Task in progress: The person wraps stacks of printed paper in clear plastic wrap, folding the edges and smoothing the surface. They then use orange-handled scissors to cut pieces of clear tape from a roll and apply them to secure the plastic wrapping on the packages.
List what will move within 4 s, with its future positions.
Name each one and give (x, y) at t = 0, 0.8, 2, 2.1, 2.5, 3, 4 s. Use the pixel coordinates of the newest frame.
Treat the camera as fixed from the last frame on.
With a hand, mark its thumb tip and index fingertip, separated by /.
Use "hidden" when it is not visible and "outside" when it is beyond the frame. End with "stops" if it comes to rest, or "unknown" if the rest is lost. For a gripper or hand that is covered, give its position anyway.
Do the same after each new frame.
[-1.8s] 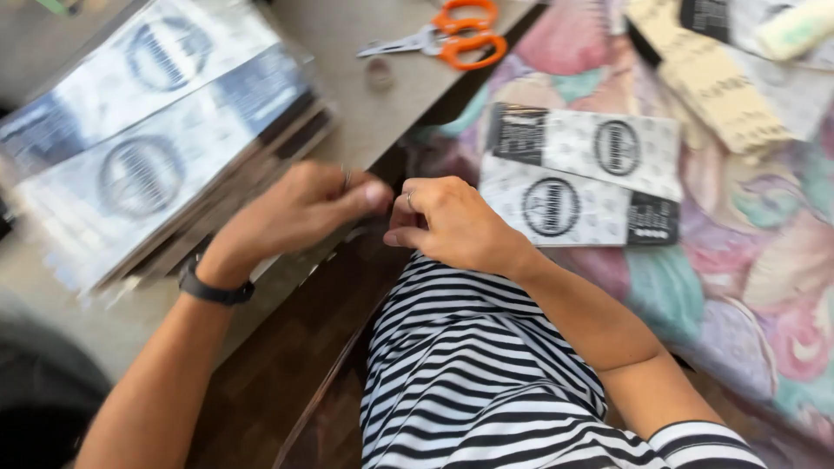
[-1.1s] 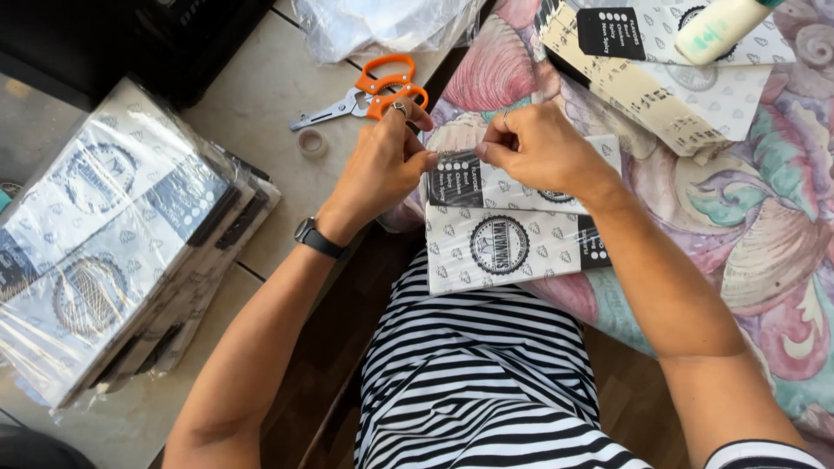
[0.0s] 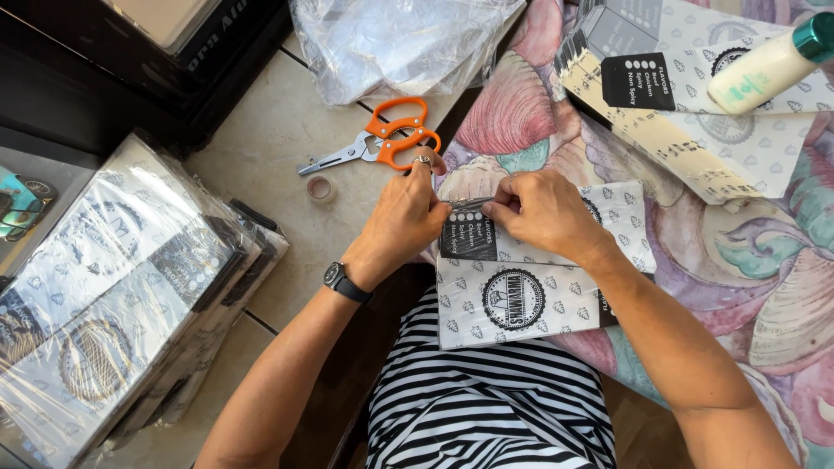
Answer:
plastic-wrapped pack of printed shawarma papers: (537, 264) (537, 261) (577, 286) (588, 285) (590, 269) (581, 262) (595, 259)
left hand: (444, 209)/(440, 177) (461, 210)/(447, 198) (477, 236)/(434, 210) (488, 207)/(440, 161) (569, 235)/(576, 166) (553, 240)/(567, 183) (510, 222)/(482, 196)
right hand: (488, 207)/(501, 211) (526, 201)/(534, 198) (670, 262)/(726, 230) (699, 270)/(764, 229) (649, 293)/(690, 220) (589, 293)/(632, 216) (676, 305)/(768, 257)

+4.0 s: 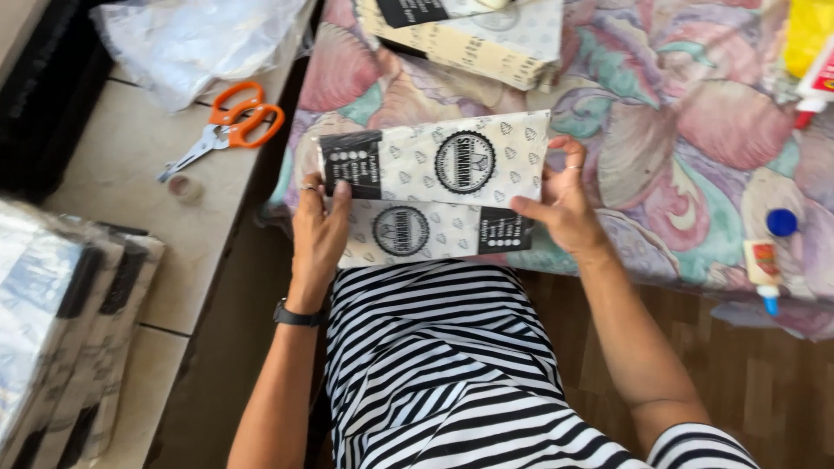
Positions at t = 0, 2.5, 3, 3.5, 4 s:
plastic-wrapped pack of printed shawarma papers: (437, 189) (144, 50) stops
plastic-wrapped pack of printed shawarma papers: (29, 313) (29, 313) outside outside (141, 123)
left hand: (345, 180)/(326, 171) outside (115, 290)/(24, 268) outside outside
right hand: (510, 202)/(554, 139) (137, 49)/(119, 32) (78, 241)/(101, 221) (36, 295)/outside unknown

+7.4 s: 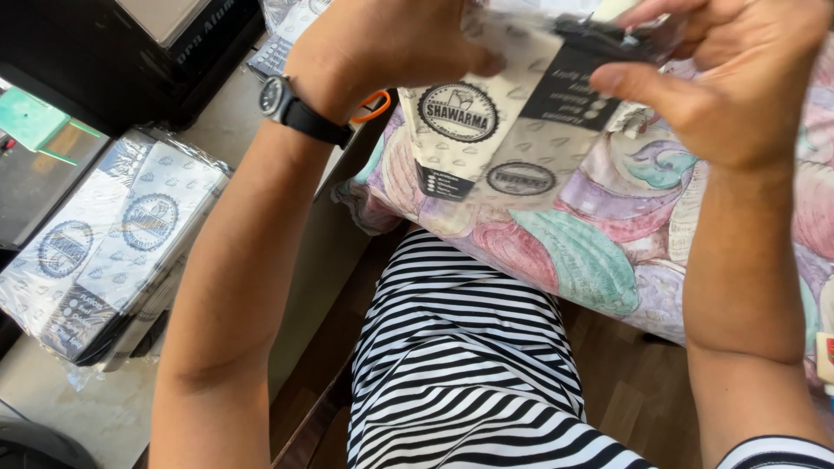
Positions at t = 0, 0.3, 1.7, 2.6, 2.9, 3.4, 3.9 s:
plastic-wrapped pack of printed shawarma papers: (508, 117) (502, 129) (503, 118) (495, 123) (492, 125) (492, 130) (493, 145)
left hand: (466, 67)/(440, 53) (517, 99)/(527, 31) (356, 70)/(361, 27) (470, 163)/(426, 102) (482, 153)/(452, 107) (424, 33)/(441, 22) (524, 142)/(527, 54)
right hand: (580, 68)/(625, 29) (565, 110)/(606, 31) (641, 97)/(660, 56) (510, 150)/(563, 85) (501, 143)/(533, 104) (547, 102)/(590, 57) (566, 87)/(599, 53)

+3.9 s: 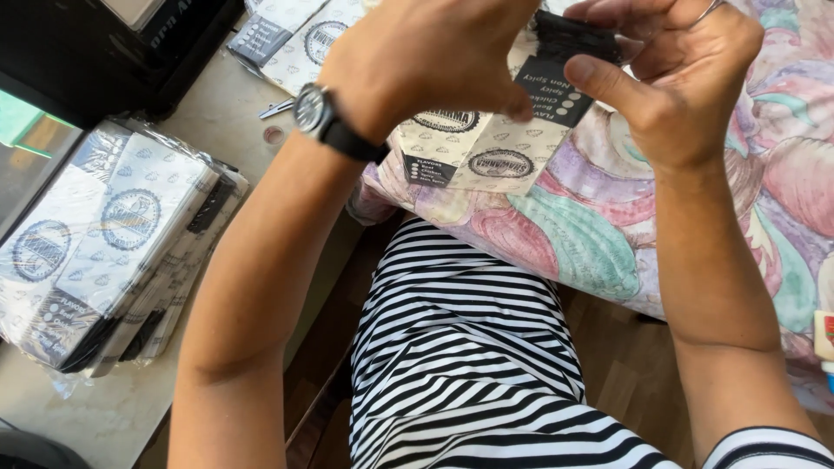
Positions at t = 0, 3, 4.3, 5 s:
plastic-wrapped pack of printed shawarma papers: (485, 124) (594, 130) hidden hidden
left hand: (517, 120)/(518, 23) (523, 196)/(531, 12) unknown
right hand: (560, 58)/(595, 19) outside/(649, 16) unknown

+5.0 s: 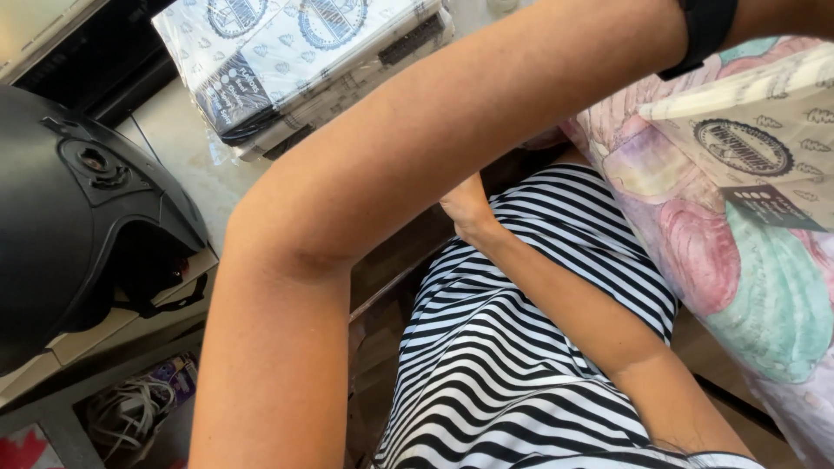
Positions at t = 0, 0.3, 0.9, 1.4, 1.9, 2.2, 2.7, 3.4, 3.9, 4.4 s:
right hand: (406, 187)/(415, 178) (399, 207)/(408, 201) outside outside outside outside outside outside outside (741, 151)/(814, 106)

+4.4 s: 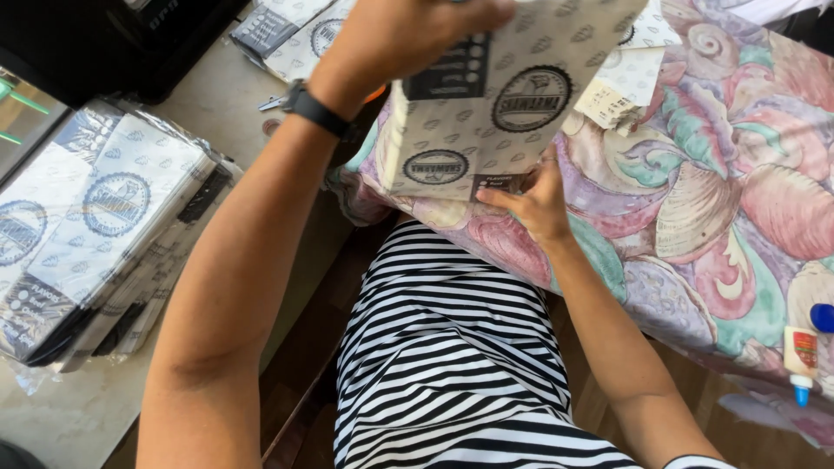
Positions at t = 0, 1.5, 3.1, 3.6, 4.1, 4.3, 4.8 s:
plastic-wrapped pack of printed shawarma papers: (489, 104) (451, 160) (525, 113) hidden hidden hidden (494, 105)
left hand: (494, 3)/(452, 11) (385, 116)/(382, 114) (541, 89)/(554, 3) unknown
right hand: (479, 198)/(502, 154) (477, 198)/(493, 148) (580, 188)/(599, 151) (453, 233)/(473, 226) (276, 339)/(280, 335) (269, 357)/(273, 352) (427, 234)/(420, 240)

